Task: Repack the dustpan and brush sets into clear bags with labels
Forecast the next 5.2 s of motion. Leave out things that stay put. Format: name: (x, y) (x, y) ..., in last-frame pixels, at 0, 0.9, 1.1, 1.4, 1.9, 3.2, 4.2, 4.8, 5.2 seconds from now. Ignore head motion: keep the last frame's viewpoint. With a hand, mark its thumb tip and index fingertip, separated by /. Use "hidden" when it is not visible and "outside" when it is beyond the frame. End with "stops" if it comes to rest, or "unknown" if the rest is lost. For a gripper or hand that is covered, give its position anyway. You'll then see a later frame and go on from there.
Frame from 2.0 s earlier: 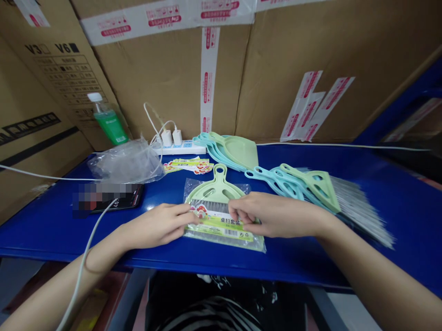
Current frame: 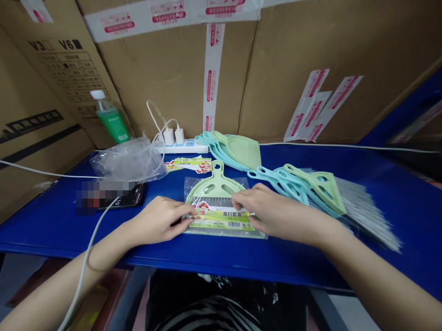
left hand: (191, 218)/(195, 220) (186, 212)/(192, 218) (189, 217)/(195, 223) (201, 226)/(214, 223) (195, 224)/(210, 220) (187, 216)/(191, 223) (187, 215)/(192, 220) (192, 224)/(214, 217) (190, 222)/(203, 221)
right hand: (256, 213)/(237, 216) (239, 219)/(215, 221) (239, 218)/(217, 223) (238, 218)/(216, 223) (240, 219)/(217, 223) (255, 220)/(256, 230) (226, 211)/(251, 215) (226, 210)/(248, 216) (241, 214)/(249, 216)

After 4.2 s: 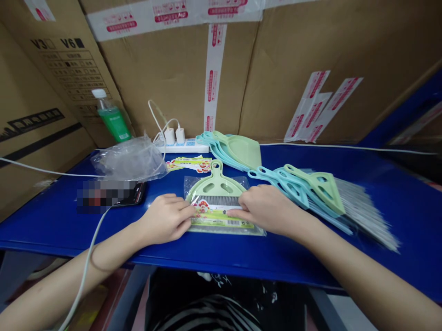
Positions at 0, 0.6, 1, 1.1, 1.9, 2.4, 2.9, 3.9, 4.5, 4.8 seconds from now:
left hand: (188, 214)/(192, 219) (193, 222)/(214, 216) (190, 220)/(204, 220) (190, 219)/(202, 220) (183, 210)/(184, 222) (184, 210)/(184, 221) (183, 206)/(185, 219) (197, 209)/(211, 212) (197, 212)/(210, 212) (197, 204)/(206, 205)
right hand: (226, 210)/(251, 215) (226, 209)/(248, 216) (242, 213)/(249, 215) (246, 213)/(250, 213) (256, 212)/(252, 211) (256, 212)/(252, 211) (255, 213)/(252, 212) (232, 209)/(237, 211) (237, 213)/(247, 206) (242, 214)/(252, 200)

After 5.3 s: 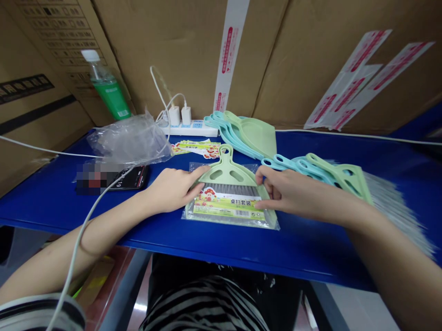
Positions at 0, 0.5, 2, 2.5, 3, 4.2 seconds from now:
green dustpan and brush set in clear labeled bag: (230, 191) (226, 180) hidden hidden (306, 138) (306, 136)
left hand: (200, 184)/(206, 169) (195, 182)/(196, 168) (204, 185)/(209, 174) (203, 185)/(208, 179) (204, 185)/(207, 183) (202, 186)/(204, 186)
right hand: (253, 204)/(260, 190) (246, 182)/(253, 166) unknown

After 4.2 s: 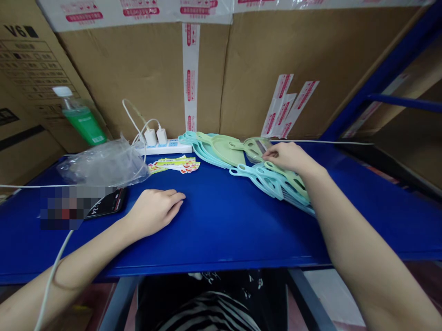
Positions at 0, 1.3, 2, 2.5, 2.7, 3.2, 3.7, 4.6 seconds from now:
light green dustpan: (228, 149) (228, 149) (228, 149) (228, 149) (228, 149) (226, 149) (222, 150) (197, 178)
right hand: (265, 159)/(260, 162) (267, 161)/(271, 160) (261, 158)/(263, 161) (235, 164)/(234, 172) (231, 167)/(231, 171) (233, 165)/(231, 169) (228, 165)/(229, 169) (209, 208)/(209, 213)

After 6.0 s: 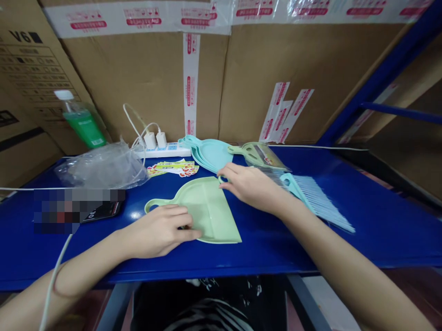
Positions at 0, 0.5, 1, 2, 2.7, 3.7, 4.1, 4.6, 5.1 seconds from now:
light green dustpan: (207, 211) (208, 215) (210, 218) (221, 231) (223, 231) (223, 231) (224, 231) (216, 232) (207, 230)
light green brush with gray bristles: (264, 176) (237, 205) (234, 223) (213, 229) (212, 230) (212, 231) (212, 231) (205, 227) (195, 225)
left hand: (189, 231)/(202, 236) (179, 200)/(183, 198) (180, 198)/(175, 205) (175, 203)/(188, 205) (189, 208)/(192, 207) (189, 212)/(194, 209) (189, 214)/(195, 207) (183, 211)/(188, 211) (171, 215)/(165, 221)
right hand: (218, 185)/(219, 181) (200, 216)/(189, 205) (208, 216)/(207, 214) (201, 219)/(190, 199) (198, 221)/(187, 200) (197, 217)/(185, 201) (199, 215)/(184, 197) (200, 213)/(190, 193) (209, 193)/(198, 188)

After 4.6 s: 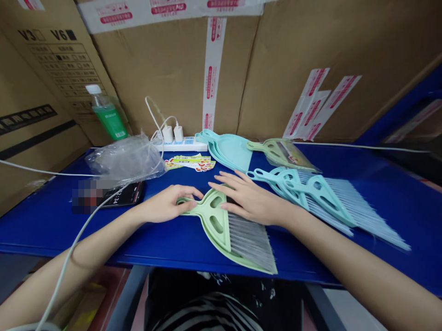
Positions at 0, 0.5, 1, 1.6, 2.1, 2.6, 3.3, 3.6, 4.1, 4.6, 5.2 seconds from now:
light green dustpan: (233, 228) (224, 225) (222, 223) (222, 223) (222, 224) (222, 225) (222, 225) (222, 225) stops
light green brush with gray bristles: (227, 222) (216, 219) stops
colorful paper label: (191, 163) (191, 163) (191, 163) (203, 170) (230, 196) (232, 222) (233, 222) (234, 221) stops
left hand: (200, 204)/(204, 205) (187, 207)/(182, 213) (185, 206)/(178, 211) (184, 206)/(178, 211) (185, 206)/(179, 210) (185, 205)/(180, 211) (186, 205)/(180, 212) (186, 205)/(179, 210) (186, 206)/(178, 210) (186, 205)/(179, 209) (187, 207)/(184, 210)
right hand: (217, 208)/(206, 187) (226, 188)/(214, 183) (219, 167)/(210, 171) (224, 177)/(222, 186) (236, 223)/(222, 225) (225, 235)/(213, 189) (230, 234)/(215, 188) (232, 226)/(218, 185) (229, 203)/(221, 178) (243, 179)/(231, 178) (254, 175)/(236, 178)

